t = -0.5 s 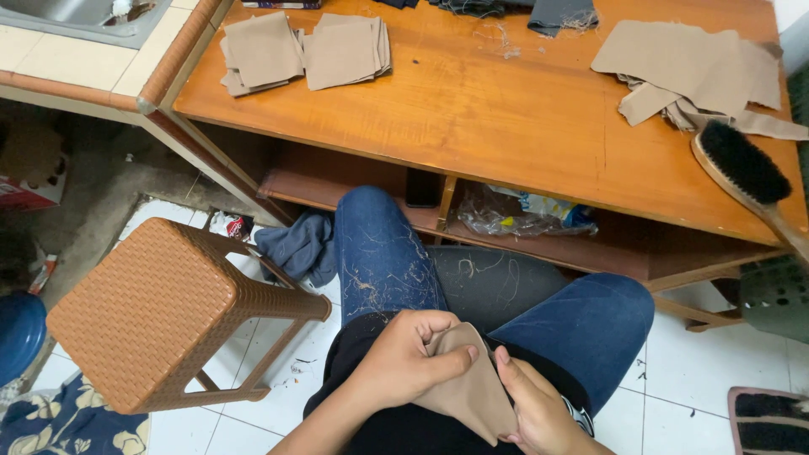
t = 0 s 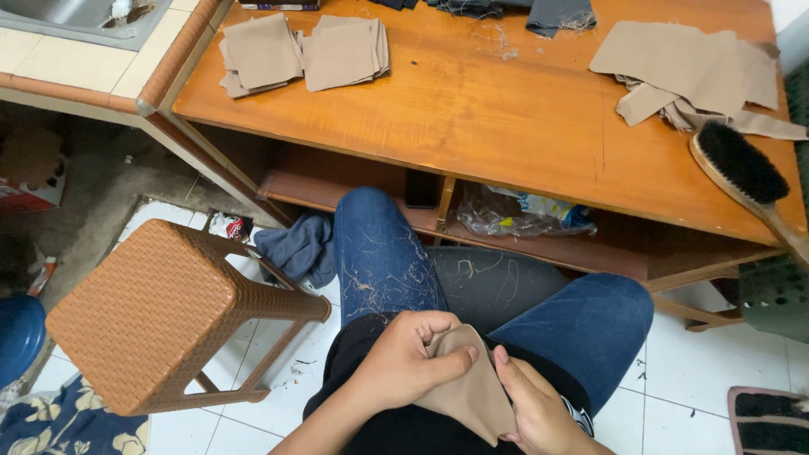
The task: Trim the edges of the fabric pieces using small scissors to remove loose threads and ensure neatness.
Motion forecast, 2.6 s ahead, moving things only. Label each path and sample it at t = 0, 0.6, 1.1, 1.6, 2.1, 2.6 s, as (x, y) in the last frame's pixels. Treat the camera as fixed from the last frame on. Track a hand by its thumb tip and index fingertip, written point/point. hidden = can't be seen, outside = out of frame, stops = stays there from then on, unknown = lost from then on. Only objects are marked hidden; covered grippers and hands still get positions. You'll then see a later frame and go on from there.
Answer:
right hand: (496, 346)/(481, 394) (498, 347)/(480, 390) (497, 347)/(481, 398) (495, 346)/(480, 394) (496, 344)/(478, 384) (496, 345)/(468, 382)

